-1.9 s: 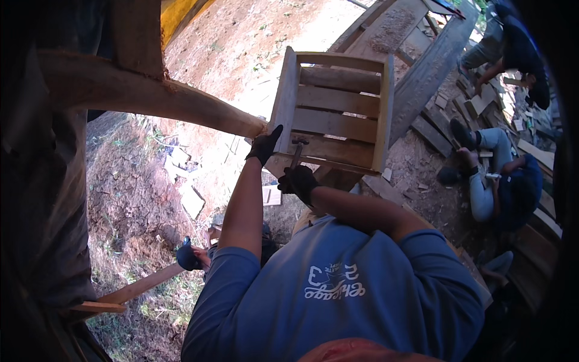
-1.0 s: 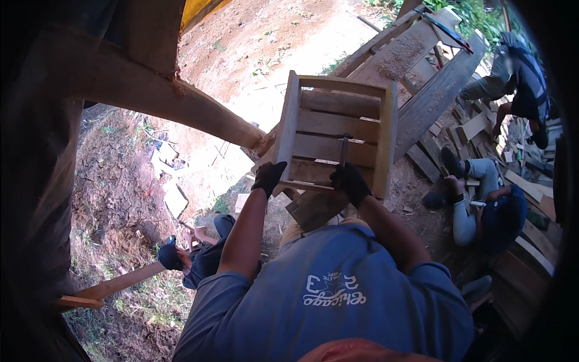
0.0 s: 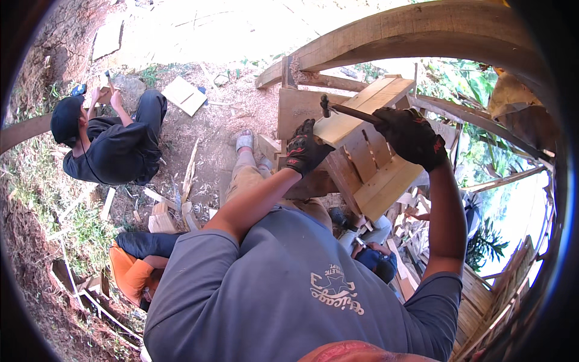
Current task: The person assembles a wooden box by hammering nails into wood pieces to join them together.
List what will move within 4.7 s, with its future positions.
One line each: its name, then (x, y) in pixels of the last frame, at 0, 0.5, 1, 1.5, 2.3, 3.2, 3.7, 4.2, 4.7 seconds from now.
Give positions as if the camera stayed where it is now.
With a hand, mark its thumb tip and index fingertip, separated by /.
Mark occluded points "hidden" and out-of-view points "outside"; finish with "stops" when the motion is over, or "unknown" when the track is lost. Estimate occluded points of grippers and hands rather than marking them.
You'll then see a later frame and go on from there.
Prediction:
slatted wooden box: (369, 149) (373, 150) (369, 148) (391, 144) (360, 133) (357, 134) (353, 134) stops
claw hammer: (351, 112) (337, 127) (337, 122) (379, 168) (383, 134) (425, 104) (405, 112) (370, 98) (371, 127)
left hand: (332, 142)/(314, 122) (334, 140)/(321, 127) (334, 141)/(320, 127) (306, 119)/(308, 108) (396, 79)/(368, 64) (380, 79)/(366, 66) (371, 73)/(363, 67) stops
right hand: (381, 124)/(378, 120) (356, 128)/(362, 127) (358, 129)/(363, 128) (381, 203)/(371, 198) (375, 137)/(369, 134) (411, 121)/(410, 118) (392, 118)/(389, 114) (355, 95)/(352, 93) (364, 137)/(356, 135)

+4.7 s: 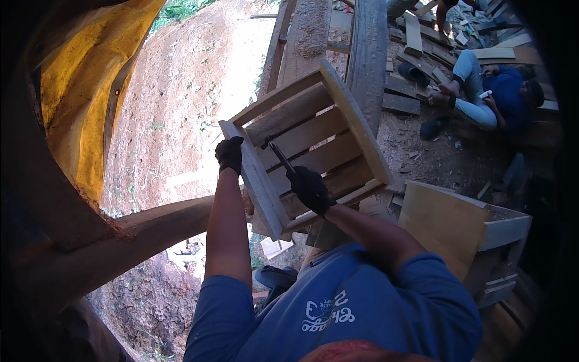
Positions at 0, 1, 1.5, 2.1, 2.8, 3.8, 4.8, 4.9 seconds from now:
slatted wooden box: (303, 149) (291, 175) (289, 156) (296, 156) (289, 173) (289, 174) (291, 180) (290, 181)
claw hammer: (282, 159) (302, 190) (265, 242) (261, 245) (259, 230) (271, 199) (295, 226) (292, 202)
left hand: (240, 138)/(234, 143) (290, 217)/(279, 210) (297, 216)/(289, 214) (302, 214)/(288, 207) (296, 208)/(288, 214) (297, 210)/(284, 207) (304, 225)/(284, 214) (303, 226)/(283, 215)
right hand: (291, 173)/(291, 177) (327, 211)/(323, 204) (266, 237)/(266, 230) (278, 242)/(278, 238) (264, 223)/(263, 216) (303, 218)/(304, 223) (307, 238)/(313, 237) (311, 226)/(317, 226)

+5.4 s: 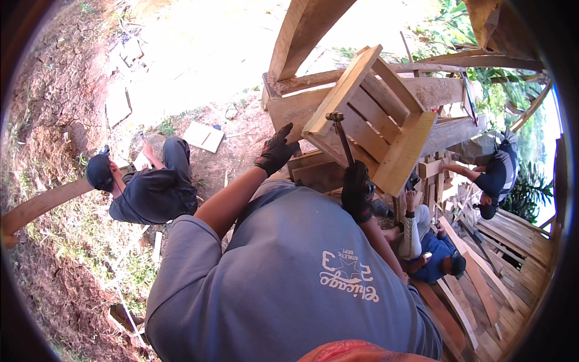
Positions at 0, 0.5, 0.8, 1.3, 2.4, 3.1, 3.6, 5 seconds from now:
slatted wooden box: (371, 122) (374, 122) (377, 120) (380, 119) (372, 122) (384, 134) (406, 148) (414, 122)
claw hammer: (343, 138) (349, 144) (350, 138) (359, 142) (377, 186) (392, 176) (427, 174) (444, 177)
left hand: (299, 144)/(290, 124) (326, 137)/(309, 116) (326, 131)/(312, 122) (324, 129)/(312, 123) (303, 127)/(296, 126) (309, 143)/(299, 131) (328, 140)/(352, 121) (388, 40)/(391, 56)
right hand: (348, 171)/(351, 166) (352, 173)/(353, 173) (354, 172)/(354, 172) (358, 176)/(358, 174) (360, 186)/(366, 186) (372, 182)/(380, 176) (409, 176)/(413, 174) (431, 172)/(432, 165)

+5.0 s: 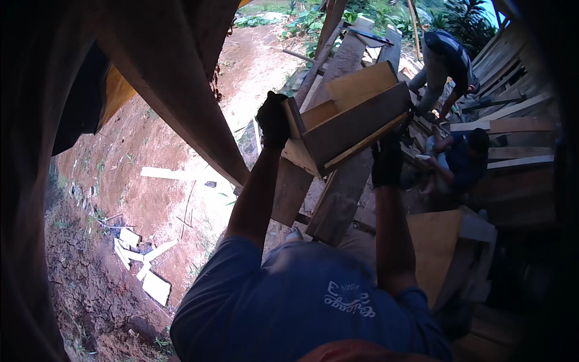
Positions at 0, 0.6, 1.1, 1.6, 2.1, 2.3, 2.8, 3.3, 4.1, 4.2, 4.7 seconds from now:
slatted wooden box: (344, 122) (336, 112) (339, 114) (359, 114) (358, 118) (366, 120) (367, 121) (359, 120) stops
claw hammer: (404, 125) (393, 112) (399, 102) (392, 79) (400, 92) (414, 120) (421, 141) (413, 129) (412, 128) (413, 130) (417, 133)
left hand: (270, 95)/(285, 99) (257, 94)/(274, 102) (271, 110)/(278, 114) (308, 155)/(308, 151) (326, 172)/(309, 153) (330, 172)/(309, 150) (334, 172)/(309, 149) (334, 171)/(303, 144) (330, 168)/(302, 143) (328, 170)/(299, 143) (321, 179)/(299, 153)
right hand: (392, 135)/(388, 128) (370, 120)/(371, 123) (374, 128)/(375, 120) (388, 115)/(385, 110) (395, 117)/(393, 117) (402, 144)/(398, 135) (400, 164)/(398, 155) (394, 155)/(393, 149) stops

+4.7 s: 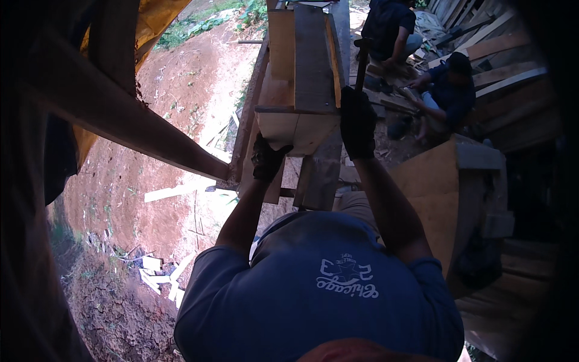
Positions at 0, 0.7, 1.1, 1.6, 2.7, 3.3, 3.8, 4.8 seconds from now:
slatted wooden box: (302, 77) (302, 78) (307, 83) (308, 84) (304, 76) (312, 78) (302, 76) (319, 71)
claw hammer: (362, 66) (365, 72) (384, 73) (376, 71) (353, 79) (366, 73) (346, 58) (364, 58)
left hand: (291, 148)/(262, 130) (295, 147)/(272, 129) (296, 150)/(278, 133) (299, 152)/(279, 135) (278, 131)/(268, 114) (287, 130)/(273, 108) (292, 134)/(281, 123) (316, 133)/(304, 115)
right hand: (344, 97)/(344, 92) (353, 102)/(350, 92) (369, 113)/(373, 95) (361, 110)/(362, 92) (355, 104)/(353, 95) (357, 105)/(352, 96) (343, 92)/(338, 79) (367, 86)/(362, 71)

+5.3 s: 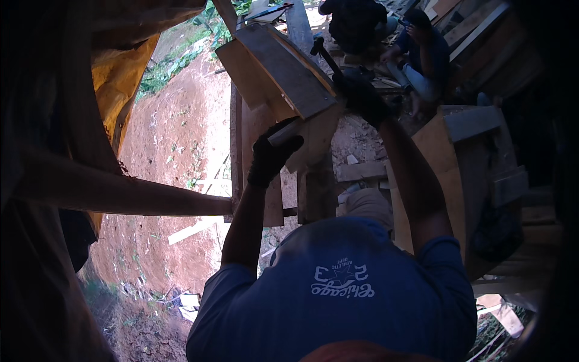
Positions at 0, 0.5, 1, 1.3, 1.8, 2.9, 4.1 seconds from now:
claw hammer: (328, 61) (347, 64) (328, 65) (328, 64) (329, 64) (328, 65) (335, 67)
left hand: (300, 141)/(291, 120) (313, 134)/(301, 111) (292, 144)/(286, 126) (291, 143)/(288, 125) (292, 144)/(285, 123) (295, 141)/(287, 125) (303, 170)/(300, 156)
right hand: (337, 82)/(333, 84) (352, 89)/(345, 78) (334, 95)/(328, 87) (333, 97)/(328, 87) (333, 96)/(328, 86) (329, 94)/(327, 87) (334, 102)/(324, 89)

